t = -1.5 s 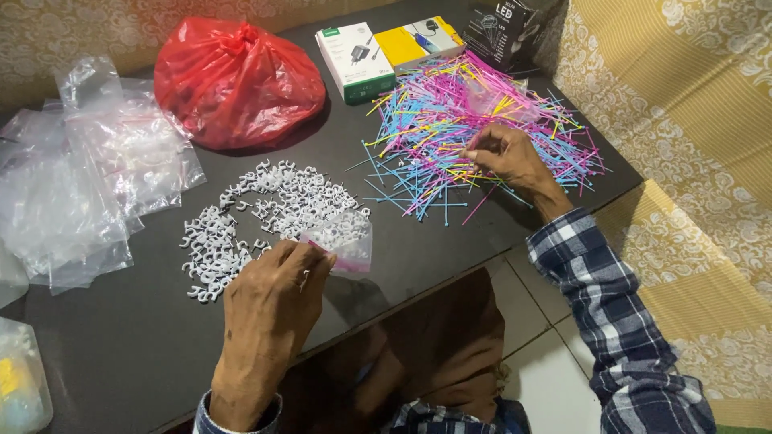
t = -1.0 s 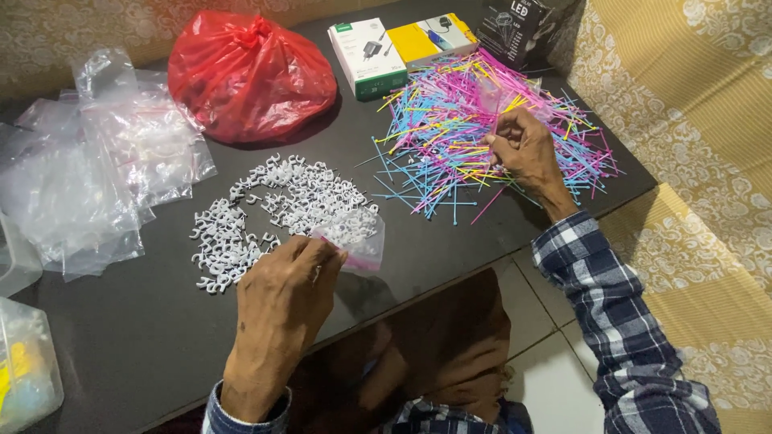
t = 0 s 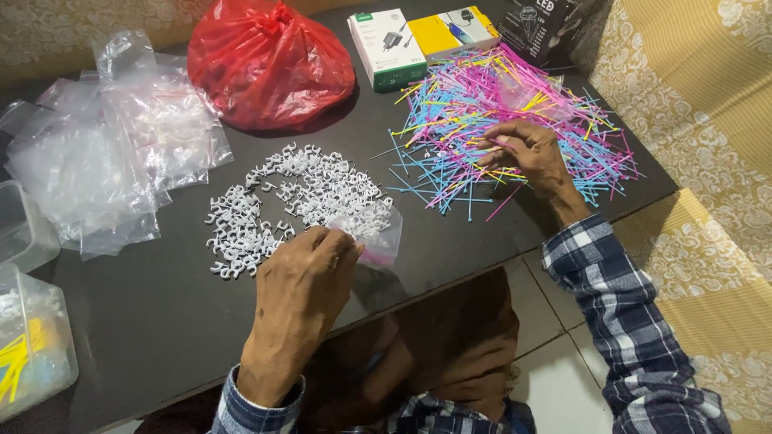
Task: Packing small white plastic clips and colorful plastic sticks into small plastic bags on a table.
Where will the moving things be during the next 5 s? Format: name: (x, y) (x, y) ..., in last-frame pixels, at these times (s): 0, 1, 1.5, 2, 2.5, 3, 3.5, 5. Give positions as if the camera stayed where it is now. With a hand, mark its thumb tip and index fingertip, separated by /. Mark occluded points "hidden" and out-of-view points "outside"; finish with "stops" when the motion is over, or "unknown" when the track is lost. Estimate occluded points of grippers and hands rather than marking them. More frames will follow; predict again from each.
pink plastic stick: (501, 145) hidden hidden hidden (437, 161) (379, 222) hidden hidden
left hand: (351, 243)/(335, 262) (344, 244)/(329, 264) (346, 244)/(328, 263) (348, 243)/(331, 266) (354, 237)/(347, 245) (369, 235)/(367, 240) (363, 233)/(350, 252) (354, 237)/(341, 256)
right hand: (497, 137)/(486, 136) (465, 144)/(462, 146) (455, 148)/(456, 150) (457, 145)/(459, 146) (458, 158)/(448, 154) (384, 204)/(393, 213) (468, 138)/(451, 126) (476, 125)/(464, 131)

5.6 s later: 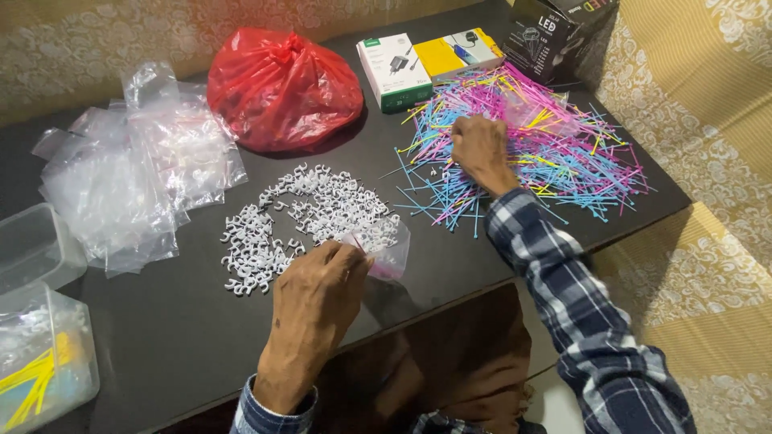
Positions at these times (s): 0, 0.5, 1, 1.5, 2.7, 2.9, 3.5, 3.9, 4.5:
small zip bag with white clips and pink sticks: (379, 251) (370, 248) (383, 246) (381, 243) (386, 252) (383, 251) (353, 240) (344, 238) (320, 237)
pink plastic stick: hidden hidden (519, 103) (468, 159) (378, 239) (372, 242) (342, 240) (351, 234) hidden
left hand: (365, 257)/(351, 274) (354, 257)/(342, 268) (360, 257)/(353, 266) (361, 254)/(361, 261) (367, 254)/(365, 259) (365, 253)/(364, 260) (354, 253)/(347, 265) (332, 251)/(326, 261) (313, 242)/(309, 250)
right hand: (459, 134)/(455, 138) (463, 121)/(464, 117) (519, 103)/(521, 98) (470, 166)/(465, 151) (398, 231)/(399, 236) (382, 227)/(372, 232) (361, 272)/(365, 254) (356, 261)/(335, 209) (336, 240)/(333, 233)

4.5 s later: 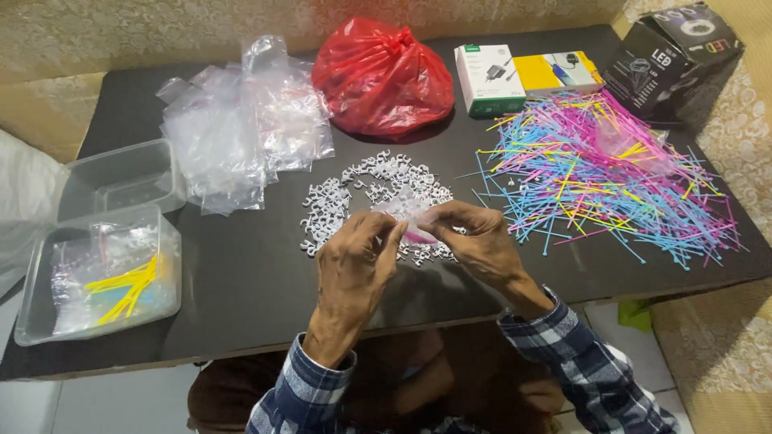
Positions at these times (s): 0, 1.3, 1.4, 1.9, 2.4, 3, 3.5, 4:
small zip bag with white clips and pink sticks: (408, 221) (352, 211) (353, 211) (352, 215) (350, 214) (340, 212) (292, 231) (81, 274)
left hand: (404, 223)/(397, 230) (339, 212)/(336, 211) (348, 214)/(341, 210) (336, 217)/(332, 214) (345, 221)/(338, 221) (329, 215)/(321, 217) (273, 261)/(262, 254) (73, 296)/(55, 312)
right hand: (420, 227)/(419, 220) (356, 230)/(356, 211) (353, 231)/(354, 212) (349, 227)/(345, 226) (345, 219)/(341, 227) (350, 238)/(345, 221) (322, 258)/(321, 236) (103, 287)/(130, 252)

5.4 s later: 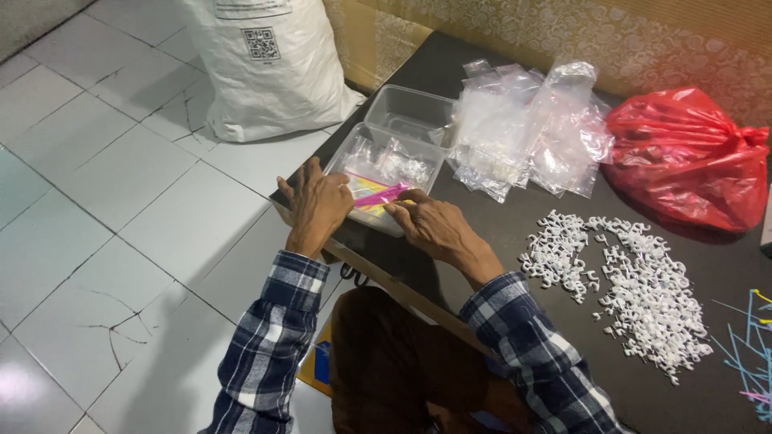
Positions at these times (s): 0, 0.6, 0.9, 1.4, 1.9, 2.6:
empty clear zip bag: hidden hidden hidden (560, 168) (555, 176) (602, 191)
left hand: (343, 191)/(349, 183) (344, 188)/(345, 175) (376, 175)/(370, 153) (524, 202)/(536, 184) (524, 203)/(531, 191) (587, 195)/(587, 193)
right hand: (388, 207)/(389, 211) (395, 212)/(390, 199) (479, 188)/(479, 175) (547, 195)/(544, 192) (575, 182)/(569, 172) (657, 209)/(639, 204)

